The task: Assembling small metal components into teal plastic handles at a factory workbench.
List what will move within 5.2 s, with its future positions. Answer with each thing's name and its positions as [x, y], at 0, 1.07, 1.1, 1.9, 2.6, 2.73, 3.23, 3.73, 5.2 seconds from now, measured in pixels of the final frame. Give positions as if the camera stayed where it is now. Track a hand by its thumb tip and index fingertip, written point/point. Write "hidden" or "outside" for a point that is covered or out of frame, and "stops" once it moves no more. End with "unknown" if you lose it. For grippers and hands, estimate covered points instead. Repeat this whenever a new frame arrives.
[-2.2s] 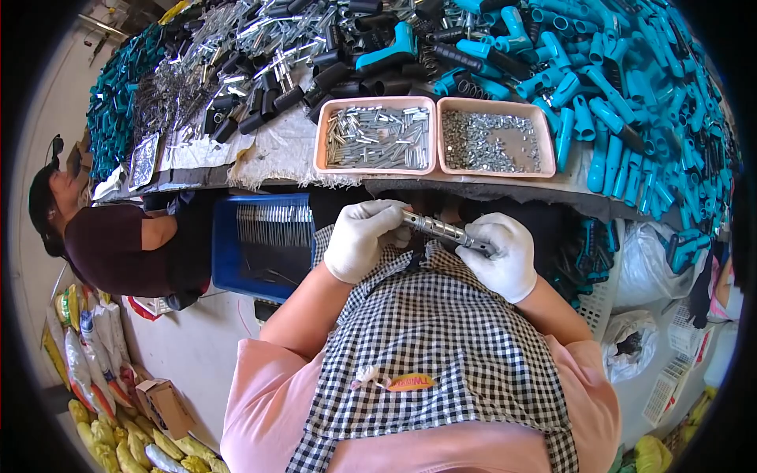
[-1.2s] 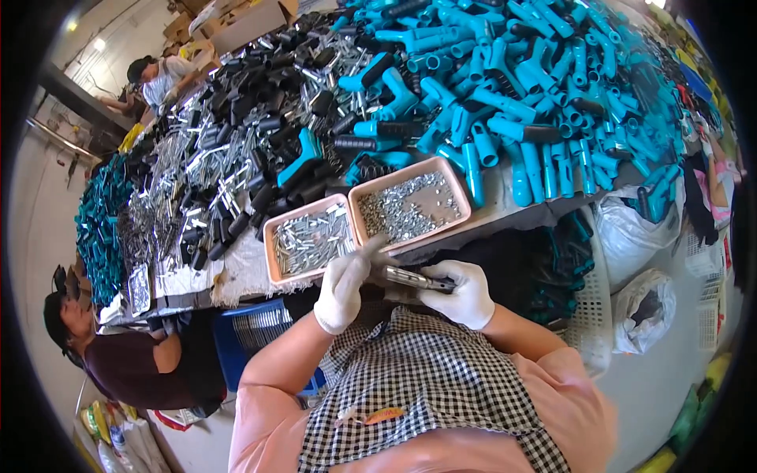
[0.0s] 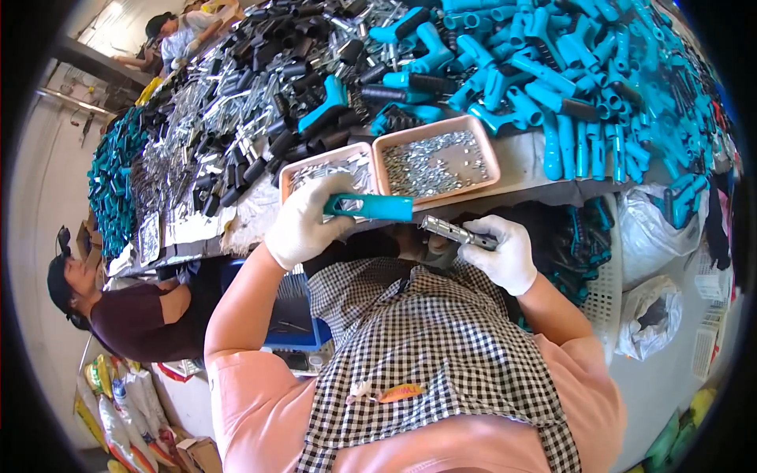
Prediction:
metal cylindrical mechanism: [457, 233] [415, 274] [414, 272] [389, 234] hidden hidden hidden hidden hidden
straight teal plastic housing: [370, 208] [376, 278] [378, 278] [392, 233] [405, 259] [407, 272] [429, 252] [454, 229] [478, 212]
left hand: [346, 224]/[349, 191] [362, 294]/[363, 267] [365, 295]/[367, 268] [311, 192]/[310, 184] [387, 264]/[387, 259] [390, 284]/[382, 264] [414, 266]/[417, 238] [414, 185]/[409, 184] [443, 199]/[433, 175]
right hand: [462, 250]/[467, 232] [396, 298]/[400, 265] [390, 297]/[392, 261] [402, 255]/[410, 235] [404, 278]/[414, 250] [403, 291]/[416, 267] [448, 272]/[442, 235] [478, 256]/[477, 231] [489, 247]/[481, 205]

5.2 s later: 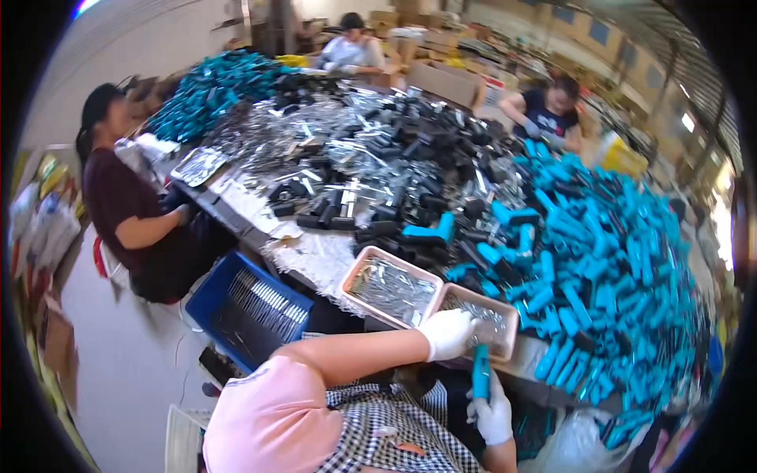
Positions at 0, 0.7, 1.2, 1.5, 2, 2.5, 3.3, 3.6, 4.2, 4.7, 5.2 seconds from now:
metal cylindrical mechanism: hidden [463, 406] [461, 409] [474, 380] [422, 311] [490, 274] [438, 410] [436, 410] hidden hidden [454, 397]
straight teal plastic housing: [481, 371] [463, 361] [462, 361] [473, 328] [397, 234] [502, 200] [424, 375] [419, 378] [422, 388] [449, 349] [447, 344]
left hand: [463, 350]/[466, 331] [458, 327]/[452, 323] [459, 325]/[454, 322] [470, 328]/[465, 326] [448, 329]/[452, 315] [461, 323]/[461, 316] [416, 371]/[418, 363] [406, 374]/[405, 367] [404, 394]/[404, 377] [427, 296]/[440, 273] [407, 212]/[407, 211]
right hand: [473, 398]/[483, 368] [469, 381]/[462, 362] [469, 381]/[460, 363] [482, 347]/[471, 341] [417, 254]/[394, 239] [511, 221]/[495, 217] [432, 381]/[417, 363] [425, 385]/[411, 365] [425, 407]/[430, 380] [449, 379]/[445, 347] [458, 366]/[445, 348]

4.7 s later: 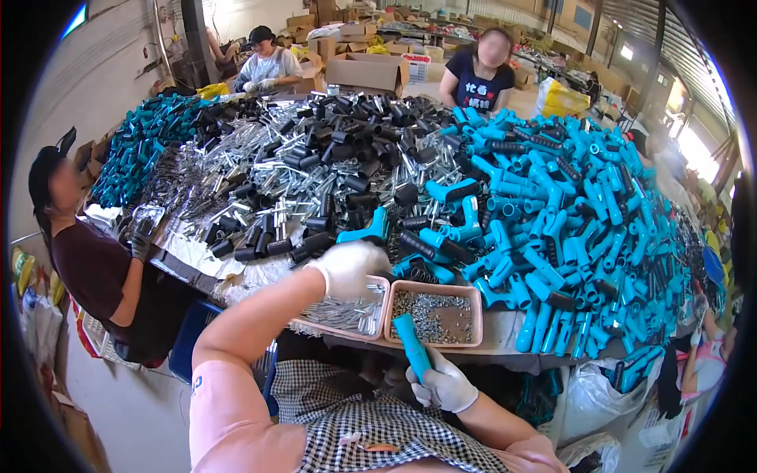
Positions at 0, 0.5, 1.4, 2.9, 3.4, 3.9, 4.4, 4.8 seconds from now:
metal cylindrical mechanism: hidden [430, 394] [370, 399] hidden [330, 377] [334, 381] hidden hidden
straight teal plastic housing: [413, 346] [408, 342] [355, 362] [326, 321] [322, 321] [328, 321] [358, 332] [360, 333]
black grip sleeve: hidden hidden [342, 328] [328, 335] [324, 335] [330, 336] [357, 348] [359, 348]
shiny metal socket tube: hidden hidden hidden hidden hidden [427, 122] [533, 161] [404, 211]
left hand: [376, 298]/[384, 271] [343, 214]/[343, 212] [325, 308]/[348, 308] [345, 347]/[344, 349] [341, 348]/[338, 353] [347, 351]/[342, 356] [376, 364]/[373, 367] [377, 365]/[374, 366]
right hand: [420, 378]/[410, 344] [425, 363]/[408, 346] [355, 373]/[349, 364] [371, 165]/[373, 156] [300, 223]/[303, 224] [436, 136]/[435, 130] [545, 198]/[541, 169] [413, 215]/[415, 209]

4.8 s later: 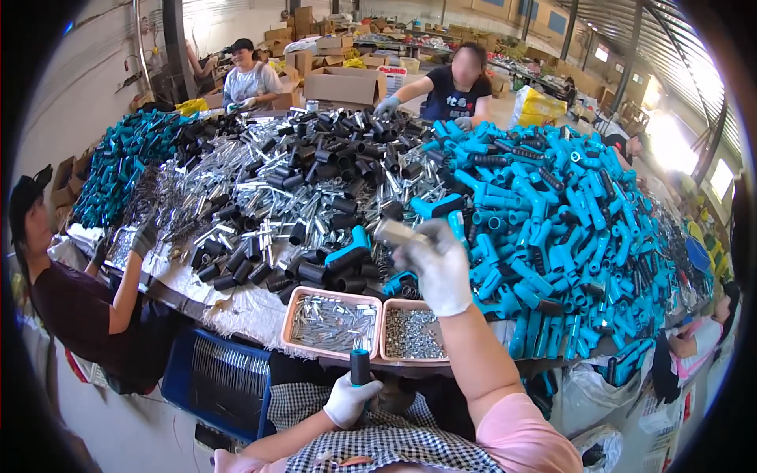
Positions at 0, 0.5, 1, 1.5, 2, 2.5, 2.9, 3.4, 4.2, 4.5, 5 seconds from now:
straight teal plastic housing: [360, 355] [357, 354] [354, 350] [349, 351] [345, 360] [353, 355] [345, 356] [339, 352] [352, 365] [333, 352] [345, 363]
black grip sleeve: [360, 370] [357, 369] [353, 365] [349, 366] [346, 376] [352, 369] [344, 370] [337, 366] [340, 374] [324, 363] [335, 374]
teal pistol-shaped handle: [352, 248] [352, 248] [352, 248] [352, 248] [352, 248] [352, 248] [352, 248] [352, 248] [352, 248] [352, 248] [372, 238]
shiny metal socket tube: [402, 235] [363, 223] hidden hidden hidden hidden hidden hidden hidden hidden hidden
dark coil spring: hidden hidden hidden hidden hidden hidden [389, 258] [397, 245] [347, 354] hidden hidden
left hand: [379, 385]/[376, 386] [377, 384]/[373, 389] [374, 380]/[367, 381] [371, 383]/[364, 382] [367, 392]/[360, 389] [373, 385]/[366, 384] [366, 385]/[358, 384] [357, 380]/[349, 376] [348, 387]/[339, 371] [335, 375]/[328, 358] [343, 388]/[335, 375]
right hand: [412, 239]/[413, 233] [388, 255]/[386, 223] [399, 231]/[394, 220] [410, 226]/[413, 226] [415, 227]/[418, 229] [409, 255]/[403, 243] [398, 252]/[394, 249] [408, 247]/[409, 252] [351, 361]/[349, 357] [340, 326]/[318, 292] [355, 255]/[368, 249]

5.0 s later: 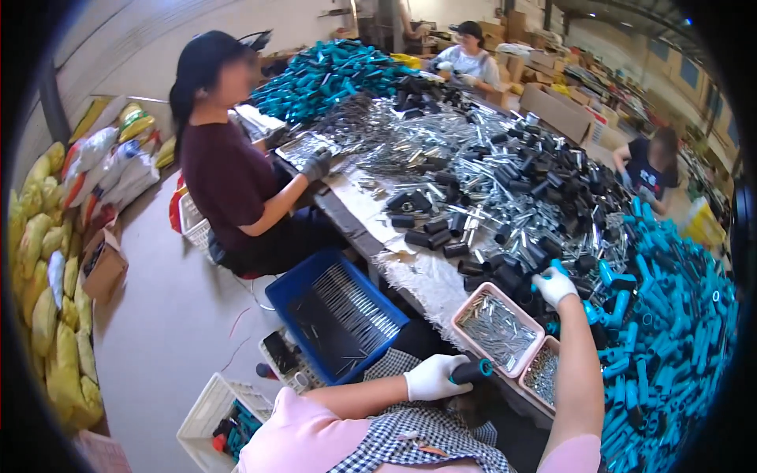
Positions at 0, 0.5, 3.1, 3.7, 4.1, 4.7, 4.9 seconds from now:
metal cylindrical mechanism: hidden hidden hidden hidden [501, 287] [472, 371] [474, 368]
straight teal plastic housing: [484, 368] [483, 383] hidden hidden [497, 327] [442, 386] [443, 381]
black grip sleeve: [468, 372] [467, 384] [466, 429] [470, 408] [491, 366] hidden hidden
teal pistol-shaped handle: [551, 271] [584, 328] [513, 447] [498, 427] [487, 415] [410, 392] hidden
left hand: [468, 388]/[466, 373] [463, 397]/[464, 378] [452, 432]/[463, 421] [450, 412]/[457, 399] [483, 307]/[488, 290] [465, 383]/[467, 385] [474, 370]/[471, 379]
right hand: [533, 278]/[543, 278] [588, 336]/[579, 327] [557, 418]/[559, 396] [485, 444]/[499, 407] [464, 429]/[502, 385] [542, 346]/[542, 336] [534, 345]/[535, 336]

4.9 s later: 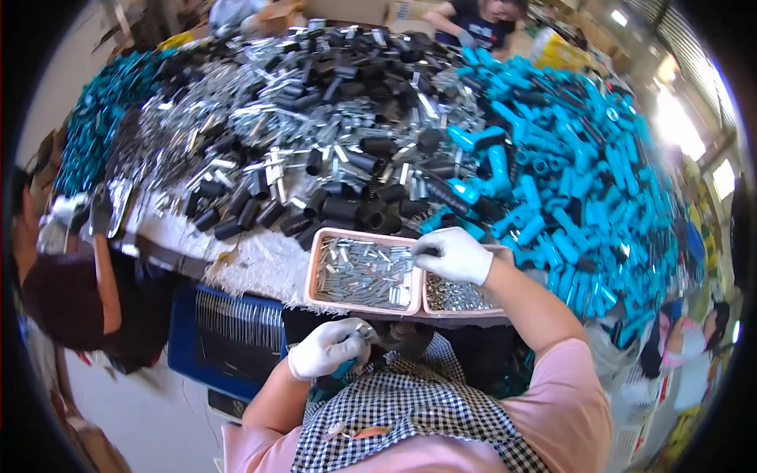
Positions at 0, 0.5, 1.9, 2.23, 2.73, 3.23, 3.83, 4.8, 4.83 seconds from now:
metal cylindrical mechanism: [363, 333] [374, 346] [419, 366] [419, 362] [423, 370] [427, 368] [425, 369] [439, 372] [438, 372]
left hand: [363, 340]/[371, 343] [378, 352]/[391, 342] [431, 385]/[425, 359] [429, 381]/[420, 359] [432, 388]/[425, 363] [436, 387]/[428, 364] [434, 388]/[427, 363] [438, 389]/[434, 372] [438, 389]/[433, 372]
right hand: [418, 262]/[413, 251] [499, 212]/[501, 208] [429, 377]/[437, 361] [431, 388]/[418, 350] [436, 382]/[439, 356] [438, 388]/[432, 363] [438, 387]/[437, 363] [453, 379]/[457, 367] [453, 379]/[458, 367]

